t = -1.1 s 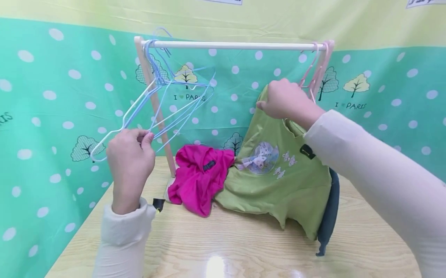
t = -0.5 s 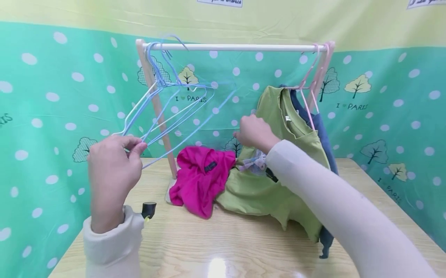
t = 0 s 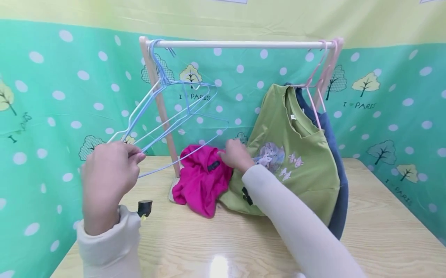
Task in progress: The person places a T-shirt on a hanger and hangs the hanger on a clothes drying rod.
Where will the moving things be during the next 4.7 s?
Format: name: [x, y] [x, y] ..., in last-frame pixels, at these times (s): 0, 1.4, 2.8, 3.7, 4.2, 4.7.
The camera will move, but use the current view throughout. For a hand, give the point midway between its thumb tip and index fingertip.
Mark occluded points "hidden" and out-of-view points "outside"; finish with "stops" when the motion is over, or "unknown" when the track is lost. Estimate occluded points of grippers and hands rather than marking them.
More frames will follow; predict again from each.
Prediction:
light blue wire hanger: [185, 133] [193, 134] [196, 138] [202, 127] [200, 126] [204, 132]
magenta T-shirt: [203, 178] [209, 180] [225, 174] [217, 169] [219, 171] [220, 175]
left hand: [138, 156] [145, 156] [138, 164] [158, 157] [148, 154] [152, 153]
right hand: [220, 154] [224, 149] [249, 125] [228, 110] [235, 108] [233, 112]

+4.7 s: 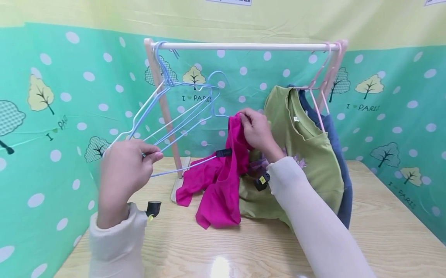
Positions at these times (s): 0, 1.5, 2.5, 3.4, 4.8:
light blue wire hanger: [208, 133] [221, 139] [226, 136] [236, 130] [242, 137]
magenta T-shirt: [223, 176] [220, 181] [223, 182] [220, 173] [203, 164]
left hand: [156, 154] [166, 151] [235, 179] [205, 184] [167, 140]
right hand: [236, 114] [231, 128] [241, 133] [253, 130] [253, 138]

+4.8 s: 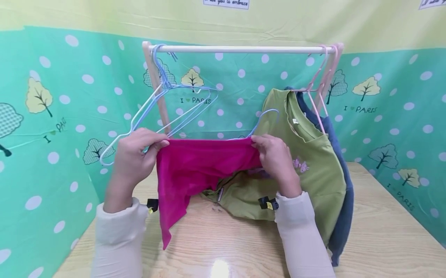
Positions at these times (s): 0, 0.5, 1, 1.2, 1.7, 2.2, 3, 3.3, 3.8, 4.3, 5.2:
light blue wire hanger: [240, 139] [235, 145] [238, 132] [240, 129] [240, 134] [240, 131] [232, 134] [231, 133] [225, 136] [218, 132] [192, 117]
magenta T-shirt: [201, 166] [203, 172] [204, 161] [202, 156] [192, 160] [197, 162] [203, 167] [201, 164] [203, 166] [200, 163] [195, 155]
left hand: [165, 142] [180, 157] [172, 142] [159, 146] [146, 137] [156, 145] [180, 140] [168, 137] [179, 139] [174, 133] [141, 125]
right hand: [251, 140] [245, 141] [250, 133] [254, 130] [253, 134] [251, 132] [242, 133] [241, 132] [234, 135] [232, 132] [256, 125]

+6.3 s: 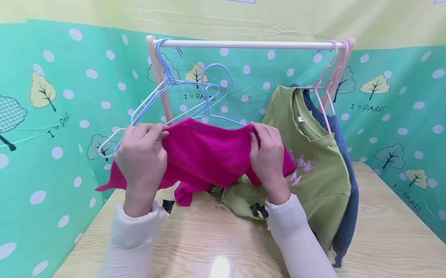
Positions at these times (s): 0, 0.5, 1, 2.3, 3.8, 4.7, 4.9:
light blue wire hanger: [208, 119] [219, 123] [226, 120] [234, 112] [245, 127] [236, 132] [237, 132]
magenta T-shirt: [206, 156] [205, 160] [208, 159] [203, 153] [206, 164] [214, 171] [214, 171]
left hand: [160, 124] [171, 130] [156, 135] [138, 130] [151, 149] [190, 147] [189, 146]
right hand: [249, 126] [249, 129] [256, 126] [265, 124] [257, 124] [245, 130] [244, 130]

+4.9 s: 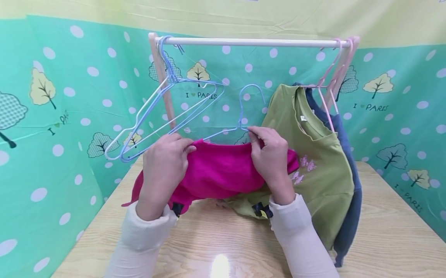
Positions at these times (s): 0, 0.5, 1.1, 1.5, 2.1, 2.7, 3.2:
light blue wire hanger: [239, 131] [237, 132] [238, 134] [237, 133] [237, 106] [253, 79] hidden
magenta T-shirt: [216, 170] [217, 172] [217, 177] [216, 177] [225, 164] [233, 158] hidden
left hand: [191, 145] [193, 147] [195, 158] [195, 162] [203, 154] [185, 161] unknown
right hand: [246, 129] [232, 136] [227, 134] [224, 132] [226, 106] [245, 80] unknown

